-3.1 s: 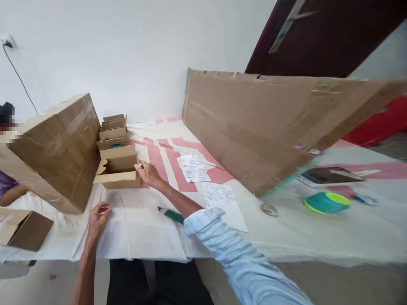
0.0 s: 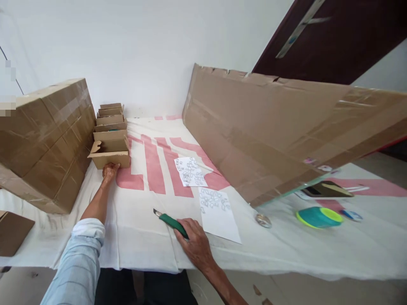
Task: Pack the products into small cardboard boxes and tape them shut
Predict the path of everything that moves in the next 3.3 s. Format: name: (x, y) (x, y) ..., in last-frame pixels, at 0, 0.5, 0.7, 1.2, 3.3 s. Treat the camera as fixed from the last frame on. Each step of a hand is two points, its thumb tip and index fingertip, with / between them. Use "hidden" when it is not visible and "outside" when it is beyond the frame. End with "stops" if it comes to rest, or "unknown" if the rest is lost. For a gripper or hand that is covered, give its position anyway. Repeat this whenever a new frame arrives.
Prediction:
small taped cardboard box: (13, 232) (13, 232) (13, 232) outside (96, 226)
left hand: (119, 163)/(117, 166) (112, 203)/(111, 198) (88, 227)/(87, 219) (5, 242)/outside (71, 245)/(62, 225)
right hand: (177, 228)/(176, 222) (179, 235)/(178, 229) (181, 240)/(180, 233) (181, 241)/(182, 234) (193, 232)/(191, 226)

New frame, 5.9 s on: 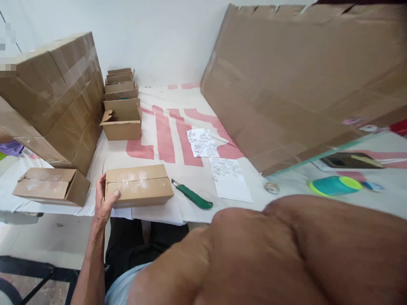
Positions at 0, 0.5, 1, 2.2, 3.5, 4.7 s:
left hand: (117, 190)/(105, 174) (119, 197)/(107, 177) (119, 202)/(106, 176) (121, 214)/(112, 177) (152, 204)/(134, 177) (153, 204)/(131, 176)

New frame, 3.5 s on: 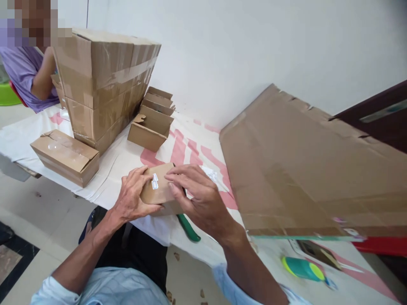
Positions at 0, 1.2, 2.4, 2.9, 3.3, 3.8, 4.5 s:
small taped cardboard box: (163, 188) (154, 190) (153, 191) (155, 191) (161, 193) stops
left hand: (160, 209)/(156, 178) (161, 210)/(154, 176) (160, 209)/(152, 174) (161, 209)/(153, 174) (160, 209)/(153, 172) (161, 210)/(152, 170) (162, 210)/(151, 168)
right hand: (174, 182)/(162, 182) (157, 179)/(153, 184) (156, 178)/(150, 184) (155, 180)/(153, 187) (154, 178)/(147, 184) stops

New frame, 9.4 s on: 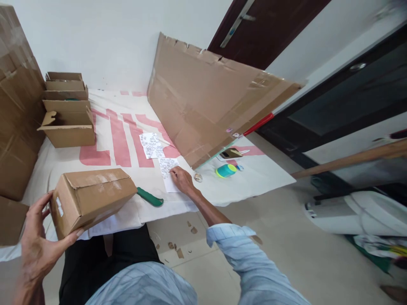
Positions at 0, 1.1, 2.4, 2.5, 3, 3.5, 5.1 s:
small taped cardboard box: hidden (89, 208) (77, 224) (74, 227) (69, 231) (77, 221) (77, 219)
green utility knife: (149, 197) (143, 206) (110, 196) (93, 209) (74, 213) (97, 196) (141, 207)
right hand: (171, 172)/(168, 175) (134, 194)/(133, 193) (107, 200)/(106, 199) (86, 214)/(85, 214) (67, 219)/(71, 216) (96, 196)/(106, 195) unknown

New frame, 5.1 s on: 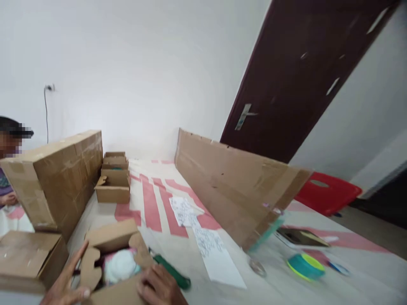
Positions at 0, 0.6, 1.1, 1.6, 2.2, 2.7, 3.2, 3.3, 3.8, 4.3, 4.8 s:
small taped cardboard box: (116, 267) (117, 270) (122, 270) (122, 272) (127, 271) (138, 272) stops
pack of wet wipes: (121, 267) (121, 267) (121, 267) (119, 270) (118, 259) (131, 240) (123, 200) (122, 203) (121, 208) (131, 177) (117, 195)
left hand: (83, 282)/(85, 241) (98, 298)/(90, 239) (100, 302)/(91, 241) (100, 304)/(90, 242) outside/(94, 241) (128, 264)/(113, 208) (115, 202)/(111, 188) (116, 204)/(115, 199) (118, 209)/(118, 210) (113, 185)/(109, 163) (108, 197)/(100, 183)

